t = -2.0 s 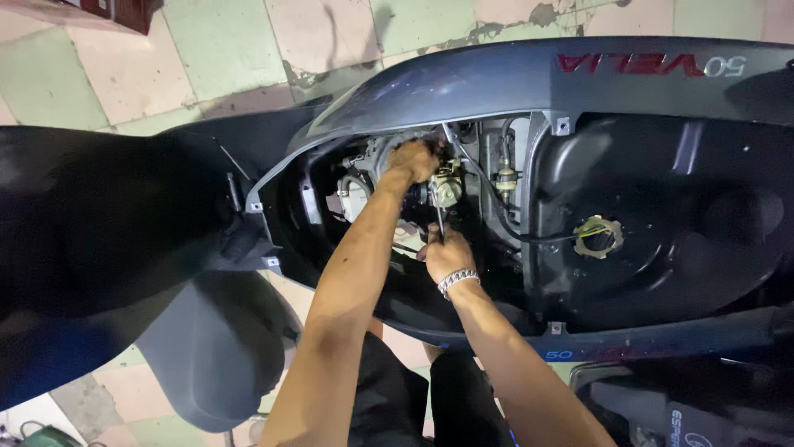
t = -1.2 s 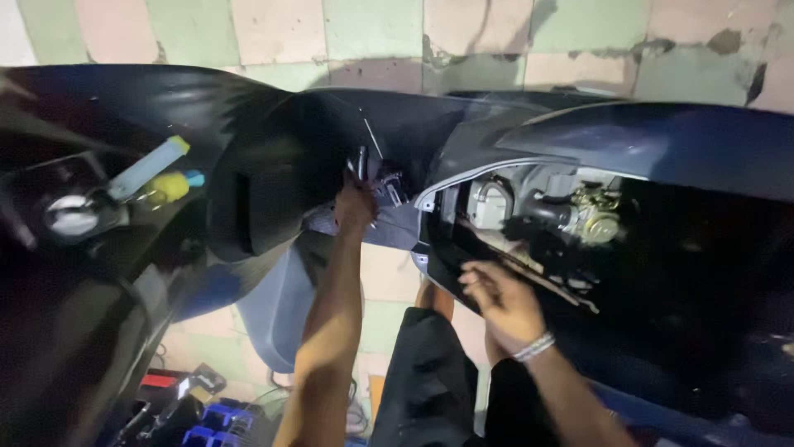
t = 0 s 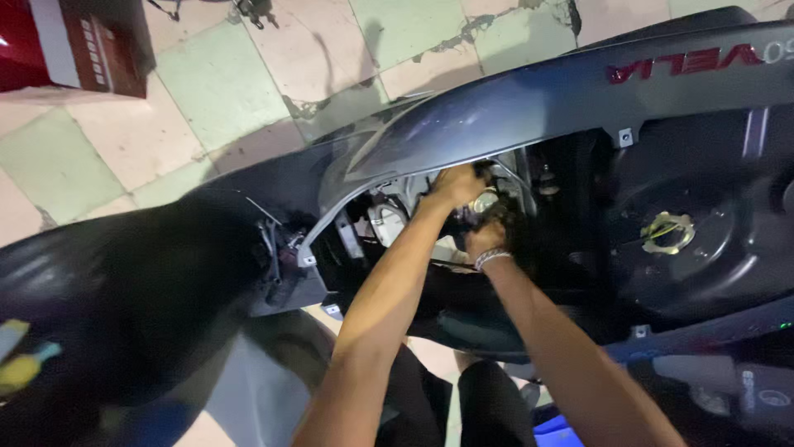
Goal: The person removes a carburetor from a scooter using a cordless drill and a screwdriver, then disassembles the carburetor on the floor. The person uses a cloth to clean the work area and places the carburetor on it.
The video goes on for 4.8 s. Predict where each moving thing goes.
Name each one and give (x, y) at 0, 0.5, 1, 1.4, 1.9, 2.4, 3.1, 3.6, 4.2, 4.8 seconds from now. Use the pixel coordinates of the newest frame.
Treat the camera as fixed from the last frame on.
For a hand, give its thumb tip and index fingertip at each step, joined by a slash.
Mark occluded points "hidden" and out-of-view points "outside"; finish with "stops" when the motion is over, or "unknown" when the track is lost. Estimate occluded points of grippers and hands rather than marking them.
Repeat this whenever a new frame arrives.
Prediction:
thin grey rubber hose: hidden hidden hidden hidden hidden (436, 217) (494, 280) (516, 257) (472, 235) hidden
left hand: (485, 174)/(477, 157) (493, 177)/(487, 166) (485, 167)/(480, 158) (445, 171)/(442, 161) (442, 187)/(434, 181) (437, 194)/(438, 185) (472, 286)/(479, 268) (507, 331)/(493, 318) (500, 334)/(491, 320) (499, 332)/(487, 316)
right hand: (474, 229)/(490, 208) (475, 217)/(486, 194) (474, 224)/(489, 188) (465, 230)/(486, 194) (478, 197)/(484, 171) (441, 235)/(450, 232) (517, 286)/(521, 274) (550, 261)/(547, 250) (502, 240)/(505, 241) (499, 238)/(500, 229)

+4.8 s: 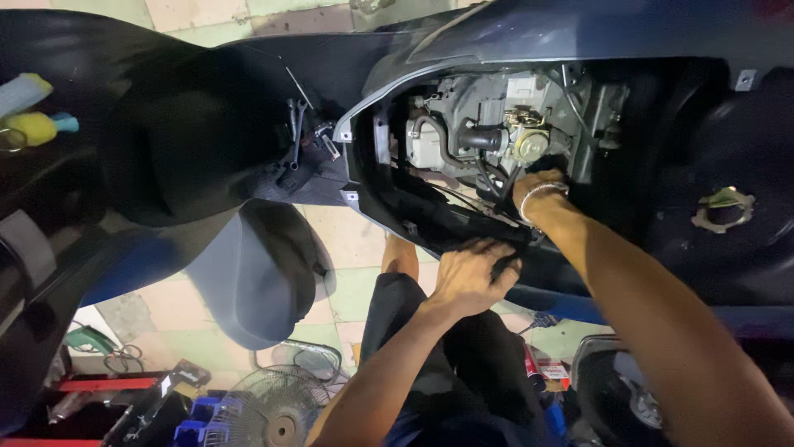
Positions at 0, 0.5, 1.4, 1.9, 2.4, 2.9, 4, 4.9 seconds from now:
left hand: (518, 265)/(508, 250) (518, 265)/(510, 252) (514, 267)/(510, 247) (508, 249)/(505, 238) (490, 236)/(477, 227) (518, 154)/(501, 173) (543, 132)/(503, 151) (541, 124)/(498, 144)
right hand: (529, 196)/(532, 189) (524, 216)/(525, 206) (506, 228)/(517, 211) (522, 252)/(531, 233) (524, 263)/(533, 257) (521, 264)/(530, 257) (558, 176)/(565, 131) (547, 102)/(529, 118)

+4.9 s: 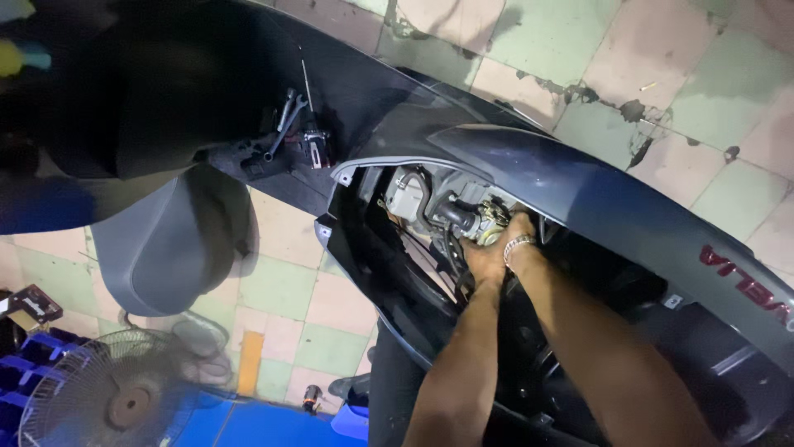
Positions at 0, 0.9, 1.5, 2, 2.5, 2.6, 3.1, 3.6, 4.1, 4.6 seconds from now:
metal carburetor: (493, 223) (491, 235) (485, 247) (491, 252) (487, 248) (482, 257) (465, 257) (448, 257) (459, 265) (456, 262)
left hand: (511, 226)/(468, 221) (497, 245)/(493, 257) (488, 246)/(488, 265) (511, 265)/(496, 250) (504, 265)/(484, 241) (506, 270)/(490, 243) (455, 258)/(465, 235) (446, 250)/(453, 244) (451, 250)/(434, 238) (451, 253)/(449, 240)
right hand: (519, 200)/(499, 205) (479, 214)/(489, 209) (485, 206)/(504, 204) (498, 221)/(506, 220) (487, 242)/(487, 222) (487, 247)/(488, 223) (443, 269)/(447, 230) (469, 276)/(486, 248) (460, 280)/(471, 250) (471, 273)/(466, 268)

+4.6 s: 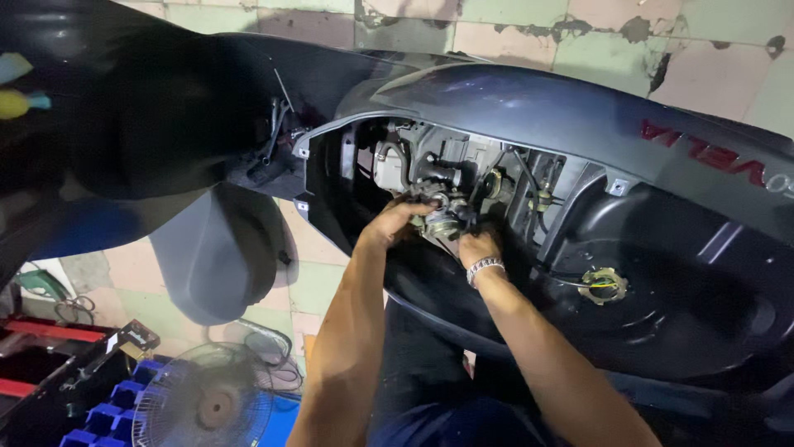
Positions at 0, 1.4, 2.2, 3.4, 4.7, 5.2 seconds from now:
black and red cordless drill: (295, 140) (295, 140) (289, 151) (441, 319) (461, 307) (451, 295)
left hand: (430, 209)/(432, 199) (279, 183)/(275, 181) (302, 177)/(283, 142) (429, 215)/(447, 195) (430, 212)/(445, 200) (426, 212)/(443, 200)
right hand: (467, 231)/(464, 227) (319, 204)/(329, 222) (302, 259)/(306, 255) (401, 304)/(412, 296) (418, 290)/(428, 285) (410, 286)/(428, 279)

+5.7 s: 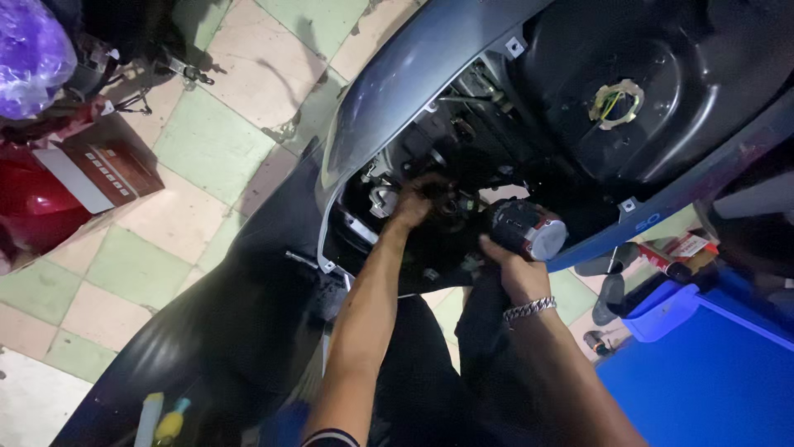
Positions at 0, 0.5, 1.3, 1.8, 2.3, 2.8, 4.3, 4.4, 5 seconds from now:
metal carburetor: (457, 201) (453, 204) (461, 202) (471, 202) (439, 237) (439, 237) (439, 237) (439, 237) (468, 189)
black and red cordless drill: (527, 231) (536, 229) (538, 224) (573, 230) (472, 355) (385, 329) (326, 262) stops
left hand: (450, 198)/(449, 186) (453, 198)/(452, 184) (455, 188)/(457, 176) (445, 202)/(437, 193) (366, 325)/(361, 324) (349, 274)/(341, 266) (441, 291)/(436, 283) (442, 294)/(434, 286) (458, 163)/(415, 192)
right hand: (486, 242)/(489, 243) (490, 242)/(496, 236) (497, 239)/(500, 237) (534, 260)/(537, 237) (491, 365)/(469, 328) (422, 331)/(396, 302) (468, 292)/(456, 276) (472, 294)/(459, 275) (501, 165)/(504, 159)

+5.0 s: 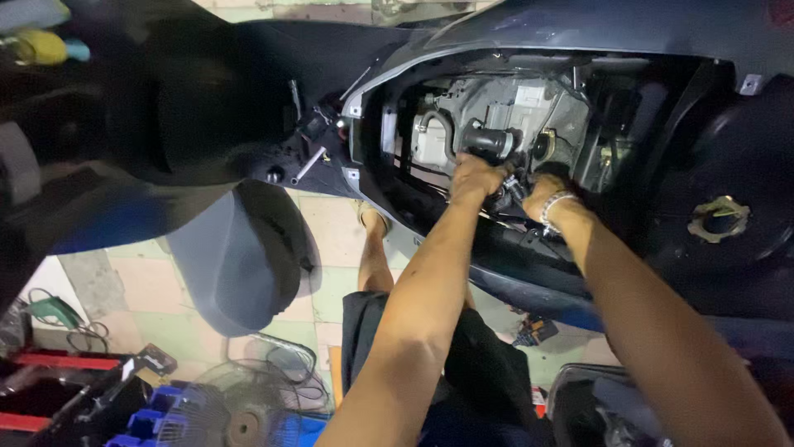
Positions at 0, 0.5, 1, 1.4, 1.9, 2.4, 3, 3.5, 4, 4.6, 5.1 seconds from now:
metal carburetor: (506, 190) (496, 194) (497, 192) (488, 193) (488, 194) (492, 186) (537, 161) (519, 168) (536, 165) (542, 170) (447, 187)
black choke unit with cable: hidden (520, 177) (517, 178) (548, 156) (560, 130) hidden hidden hidden hidden hidden hidden
left hand: (515, 166)/(454, 154) (505, 167)/(485, 156) (505, 164)/(475, 166) (501, 163)/(477, 165) (493, 158)/(482, 174) (492, 146)/(494, 166) (454, 171)/(438, 177) (461, 162)/(450, 162) (515, 189)/(506, 178) (493, 145)/(484, 143) (446, 189)/(432, 150)
right hand: (529, 206)/(532, 206) (518, 173)/(517, 187) (512, 175)/(514, 188) (534, 163)/(535, 174) (569, 124)/(550, 135) (520, 153)/(521, 159) (564, 135)/(529, 154) (549, 140)/(516, 157) (583, 138)/(540, 153) (593, 143)/(556, 144) (474, 176)/(452, 182)

